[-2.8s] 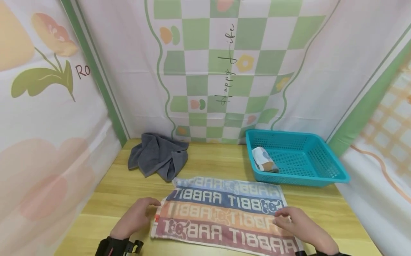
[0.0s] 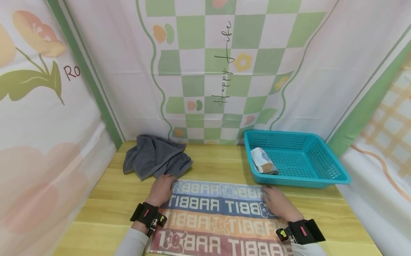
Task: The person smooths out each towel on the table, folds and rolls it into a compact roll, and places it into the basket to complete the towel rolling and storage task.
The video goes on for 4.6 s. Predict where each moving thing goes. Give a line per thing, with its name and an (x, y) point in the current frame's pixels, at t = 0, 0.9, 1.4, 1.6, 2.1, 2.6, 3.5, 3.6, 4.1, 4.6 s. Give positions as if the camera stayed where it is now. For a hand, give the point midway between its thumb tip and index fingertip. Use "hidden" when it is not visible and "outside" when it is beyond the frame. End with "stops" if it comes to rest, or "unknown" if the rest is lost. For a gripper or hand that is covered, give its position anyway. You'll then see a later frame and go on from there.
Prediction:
striped RABBIT print towel: (220, 216) (223, 223) (226, 215) (227, 209) (227, 213) (228, 217) (227, 217) (226, 213) (226, 201) (226, 204)
left hand: (182, 184) (176, 186) (176, 177) (175, 174) (174, 192) (168, 206) (171, 228) (172, 223) (175, 213) (178, 211)
right hand: (268, 193) (280, 203) (287, 193) (288, 187) (288, 208) (296, 221) (292, 241) (291, 237) (291, 221) (280, 218)

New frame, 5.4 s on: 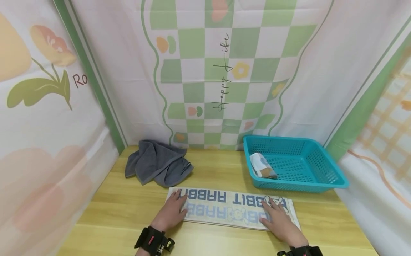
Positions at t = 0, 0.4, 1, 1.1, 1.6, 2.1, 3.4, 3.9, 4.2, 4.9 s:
striped RABBIT print towel: (231, 208) (237, 210) (238, 211) (239, 212) (240, 212) (238, 210) (216, 208) (208, 204) (206, 204) (203, 206)
left hand: (194, 205) (197, 207) (196, 206) (196, 207) (195, 206) (195, 201) (223, 190) (221, 197) (211, 191) (184, 195)
right hand: (267, 211) (275, 215) (305, 216) (304, 218) (305, 215) (303, 206) (236, 190) (216, 197) (216, 201) (222, 208)

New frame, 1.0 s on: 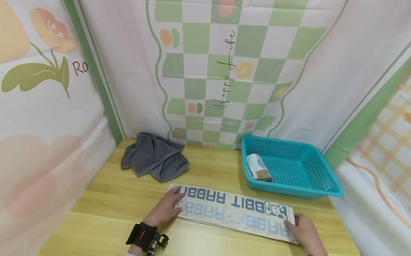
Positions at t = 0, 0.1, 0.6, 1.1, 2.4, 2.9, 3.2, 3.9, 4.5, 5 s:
striped RABBIT print towel: (232, 211) (232, 211) (233, 211) (232, 210) (210, 207) (202, 202) (200, 203) (197, 204) (197, 205) (204, 204)
left hand: (190, 203) (190, 204) (189, 203) (189, 198) (218, 189) (215, 196) (206, 189) (179, 192) (190, 201) (208, 206)
right hand: (298, 221) (296, 222) (297, 219) (296, 210) (231, 190) (210, 196) (210, 200) (216, 207) (218, 213) (222, 223)

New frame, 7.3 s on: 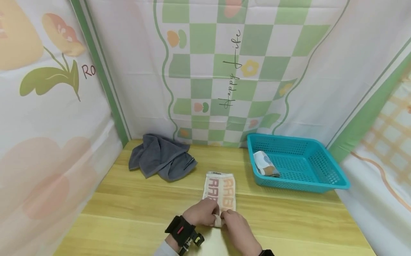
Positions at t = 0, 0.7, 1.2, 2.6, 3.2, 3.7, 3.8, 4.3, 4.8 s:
striped RABBIT print towel: (220, 197) (218, 200) (219, 199) (218, 210) (220, 211) (212, 207) (212, 208) (221, 196) (244, 180)
left hand: (221, 221) (221, 218) (221, 215) (221, 214) (221, 209) (226, 209) (226, 208) (207, 187) (240, 170)
right hand: (231, 225) (229, 221) (227, 216) (230, 217) (227, 212) (225, 213) (225, 213) (231, 205) (255, 189)

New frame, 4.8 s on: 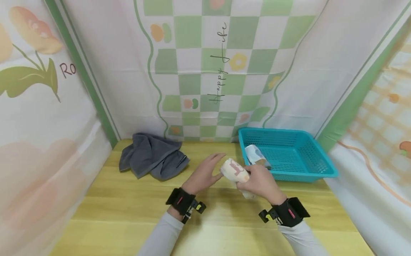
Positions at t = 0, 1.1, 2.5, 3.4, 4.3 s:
striped RABBIT print towel: (236, 174) (270, 153) (274, 159) stops
dark gray towel: (153, 156) (153, 156) (149, 154) (181, 172) (210, 198)
left hand: (232, 165) (265, 168) (188, 151) (201, 185) (198, 171)
right hand: (247, 182) (282, 157) (249, 142) (202, 183) (237, 182)

